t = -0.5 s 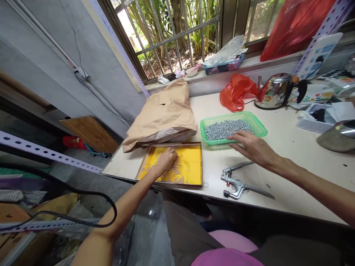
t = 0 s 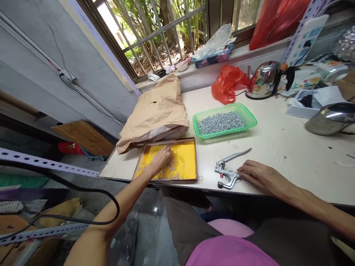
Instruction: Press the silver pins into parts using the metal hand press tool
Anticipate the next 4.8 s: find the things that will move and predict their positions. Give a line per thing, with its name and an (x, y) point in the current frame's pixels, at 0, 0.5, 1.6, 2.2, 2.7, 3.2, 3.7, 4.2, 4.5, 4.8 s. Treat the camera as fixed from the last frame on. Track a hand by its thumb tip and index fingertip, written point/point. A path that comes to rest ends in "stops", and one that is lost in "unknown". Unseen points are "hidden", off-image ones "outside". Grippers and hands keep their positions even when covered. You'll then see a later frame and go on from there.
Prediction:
metal hand press tool: (231, 172) (233, 168) (240, 168) (237, 168) (238, 169) (247, 166) (251, 164) (234, 166) (232, 168) (240, 160)
small silver pin: hidden (217, 170) (227, 178) (226, 178) (228, 173) (227, 174) (226, 175) (226, 177) (226, 177) hidden
left hand: (169, 155)/(171, 158) (222, 172)/(216, 173) (232, 178)/(226, 180) (232, 179)/(226, 182) (230, 172)/(227, 171) (245, 173)/(245, 156) (249, 169)/(248, 167) (262, 185)/(266, 174) (273, 195)/(272, 182) (233, 195)/(236, 191)
right hand: (242, 173)/(238, 175) (245, 173)/(246, 175) (248, 173)/(248, 173) (250, 178)/(240, 151) (247, 172)/(247, 160) (256, 174)/(253, 159) (253, 168)/(255, 169) (255, 157)/(252, 153) (244, 153)/(242, 153) (224, 181)/(227, 183)

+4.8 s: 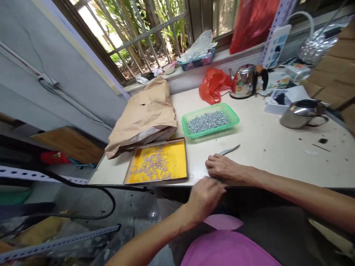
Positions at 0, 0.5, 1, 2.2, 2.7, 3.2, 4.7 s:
metal hand press tool: (223, 157) (217, 169) (219, 165) (220, 166) (229, 166) (233, 163) (215, 170)
small silver pin: hidden hidden (209, 166) (214, 175) hidden hidden (195, 151)
left hand: (219, 190)/(222, 186) (161, 160)/(163, 165) (211, 167)/(208, 171) (217, 174)/(211, 178) (229, 172)/(232, 159) (232, 167)/(230, 163) (244, 192)/(242, 176)
right hand: (211, 178)/(214, 179) (203, 120)/(200, 116) (232, 172)/(233, 172) (235, 173)/(229, 152) (237, 173)/(229, 153) (237, 165)/(238, 165) (197, 152)/(196, 154)

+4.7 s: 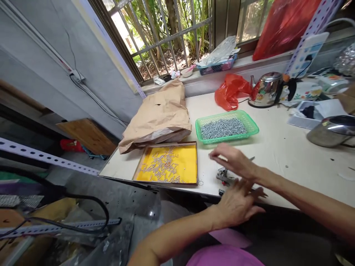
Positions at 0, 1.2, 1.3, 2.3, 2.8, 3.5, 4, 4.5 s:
metal hand press tool: (229, 179) (234, 177) (234, 177) (236, 174) (235, 174) (237, 175) (245, 174) (245, 172)
left hand: (262, 208)/(260, 190) (178, 164)/(179, 168) (183, 163)/(183, 166) (228, 182)/(221, 188) (230, 185)/(221, 188) (231, 179)/(227, 174) (243, 182)/(240, 169) (244, 177)/(239, 171)
right hand: (213, 158)/(211, 160) (246, 183)/(243, 185) (246, 183)/(244, 185) (247, 182)/(245, 185) (247, 189)/(240, 160) (246, 183)/(248, 172) (253, 182)/(252, 172) (249, 175)/(248, 171)

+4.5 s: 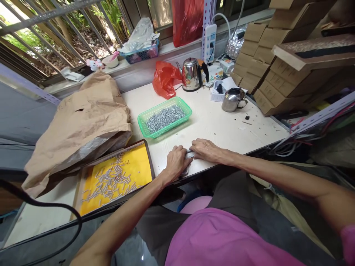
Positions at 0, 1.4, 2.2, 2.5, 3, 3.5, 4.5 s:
metal hand press tool: (189, 155) (176, 173) (179, 166) (180, 160) stops
small silver pin: hidden hidden (146, 166) (173, 168) (178, 169) stops
left hand: (191, 159)/(187, 155) (148, 182)/(152, 180) (144, 166)/(145, 167) (175, 167)/(173, 172) (181, 165)/(176, 173) (182, 168)/(177, 175) (184, 169)/(178, 175)
right hand: (194, 156)/(194, 152) (158, 150)/(157, 152) (195, 167)/(192, 167) (196, 157)/(196, 159) (198, 155)/(197, 159) (199, 155)/(197, 158) (196, 161)/(186, 143)

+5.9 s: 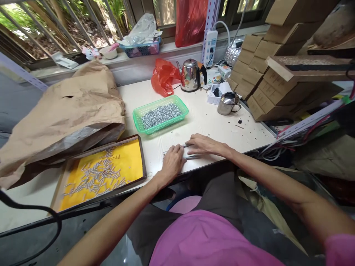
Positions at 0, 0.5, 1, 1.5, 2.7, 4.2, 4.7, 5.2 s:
metal hand press tool: (185, 152) (171, 162) (174, 167) (171, 168) (175, 159) (173, 160) (183, 156) (185, 154)
left hand: (185, 160)/(186, 151) (202, 176)/(200, 162) (171, 174)/(174, 166) (107, 163)/(110, 166) (172, 165)/(166, 173) (168, 165)/(165, 170) (185, 162)/(184, 150) (186, 157)/(183, 155)
right hand: (189, 154)/(187, 147) (175, 153)/(174, 153) (148, 142)/(147, 144) (163, 147)/(161, 147) (189, 160)/(189, 162) (187, 161)/(186, 151) (191, 161)/(189, 151) (190, 155)/(190, 152)

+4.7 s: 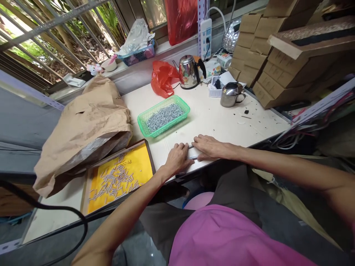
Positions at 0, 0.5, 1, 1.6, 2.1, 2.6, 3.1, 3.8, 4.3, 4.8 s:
metal hand press tool: (190, 154) (191, 152) (178, 158) (178, 158) (178, 168) (175, 163) (180, 159) stops
small silver pin: (175, 170) (174, 169) (174, 169) (159, 174) hidden hidden hidden hidden hidden hidden
small silver pin: hidden hidden hidden hidden hidden hidden (170, 170) (176, 168) (177, 171) (177, 172)
left hand: (192, 160)/(189, 148) (192, 155)/(189, 153) (205, 166)/(203, 158) (210, 177)/(205, 161) (120, 171)/(124, 172) (121, 173)/(125, 174) (171, 168)/(169, 172) (181, 166)/(175, 172) (183, 169)/(178, 173) (181, 170)/(176, 175)
right hand: (198, 158)/(195, 149) (196, 153)/(196, 150) (190, 138)/(190, 138) (160, 172)/(162, 173) (157, 127)/(153, 122) (182, 160)/(180, 161) (192, 160)/(190, 161) (193, 158)/(191, 159) (194, 162)/(182, 142) (194, 159)/(186, 148)

